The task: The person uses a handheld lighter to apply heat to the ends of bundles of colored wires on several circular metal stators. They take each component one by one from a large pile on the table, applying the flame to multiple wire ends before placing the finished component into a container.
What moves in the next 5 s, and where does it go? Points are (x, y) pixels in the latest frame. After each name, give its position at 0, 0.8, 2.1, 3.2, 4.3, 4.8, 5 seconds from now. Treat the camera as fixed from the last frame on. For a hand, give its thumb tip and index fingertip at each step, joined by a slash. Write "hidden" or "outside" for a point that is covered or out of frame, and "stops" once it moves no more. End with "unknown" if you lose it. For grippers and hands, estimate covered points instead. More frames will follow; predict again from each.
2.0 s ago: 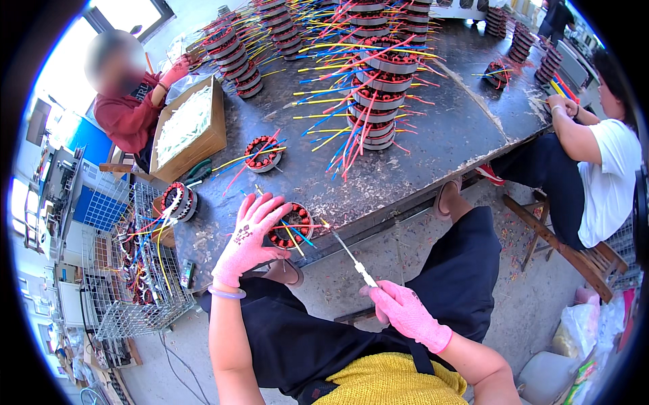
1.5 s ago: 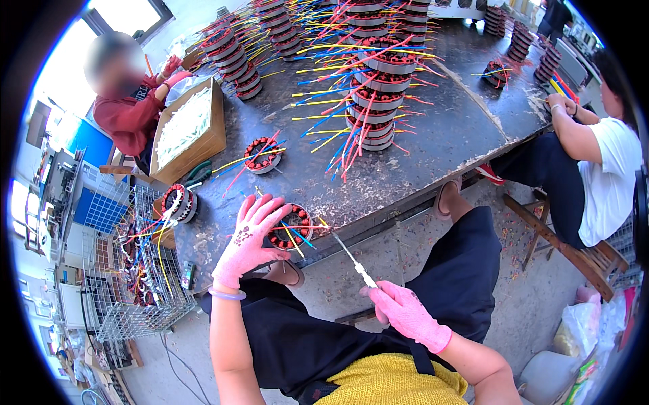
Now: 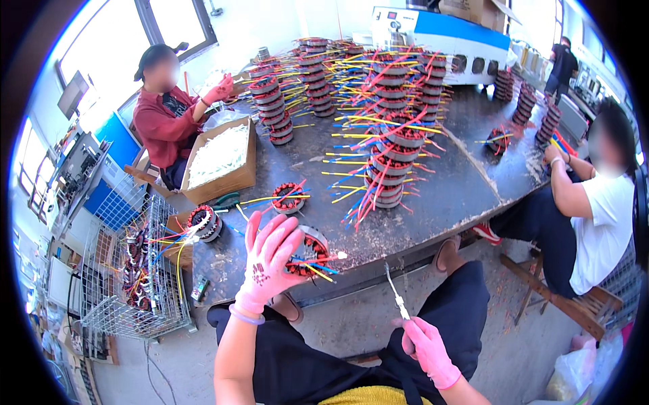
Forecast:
thin gas torch with white neck: (403, 309) (380, 322) (374, 321) (432, 294) stops
red-wound stator with colored wires: (304, 252) (296, 256) (297, 256) (274, 194) (283, 192) stops
left hand: (311, 270)/(302, 231) (294, 277)/(292, 237) (295, 277)/(295, 237) (279, 217)/(264, 172) (291, 217)/(278, 171) (286, 220)/(281, 171) (285, 220)/(279, 172)
right hand: (407, 322)/(393, 325) (387, 338)/(372, 339) (381, 338)/(367, 339) (437, 304)/(434, 325) (441, 305)/(424, 311) stops

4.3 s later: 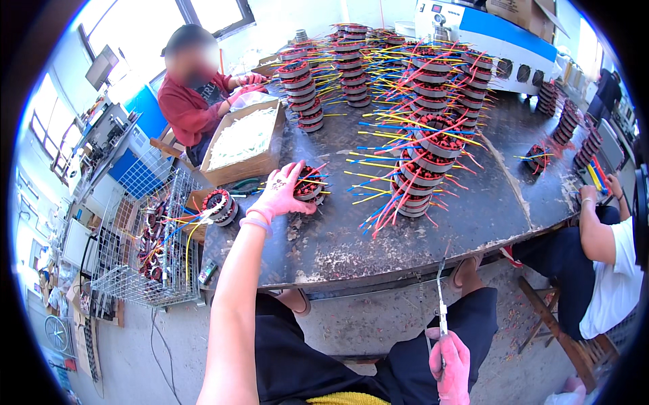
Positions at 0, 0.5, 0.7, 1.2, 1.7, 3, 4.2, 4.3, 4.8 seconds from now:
thin gas torch with white neck: (443, 321) (442, 323) (441, 323) (445, 320) (453, 316) (379, 335) (367, 336) stops
red-wound stator with colored wires: (441, 136) (441, 136) (441, 136) (441, 136) (428, 141) (314, 257) hidden hidden (314, 255)
left hand: (311, 210)/(303, 161) (305, 213)/(306, 161) (305, 212)/(304, 161) (320, 156)/(312, 106) (444, 155)/(431, 101) (336, 282)/(321, 228) unknown
right hand: (446, 335)/(428, 335) (445, 337)/(426, 338) (444, 338)/(426, 338) (448, 335)/(431, 333) (453, 332)/(436, 326) (379, 349)/(369, 348) (368, 348)/(360, 353) stops

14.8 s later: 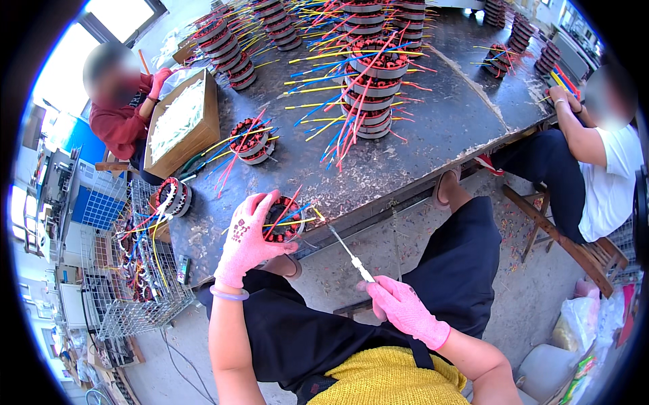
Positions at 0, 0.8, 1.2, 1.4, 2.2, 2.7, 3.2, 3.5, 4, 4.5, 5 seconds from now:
right hand: (372, 301)/(362, 292) (369, 288)/(357, 291) stops

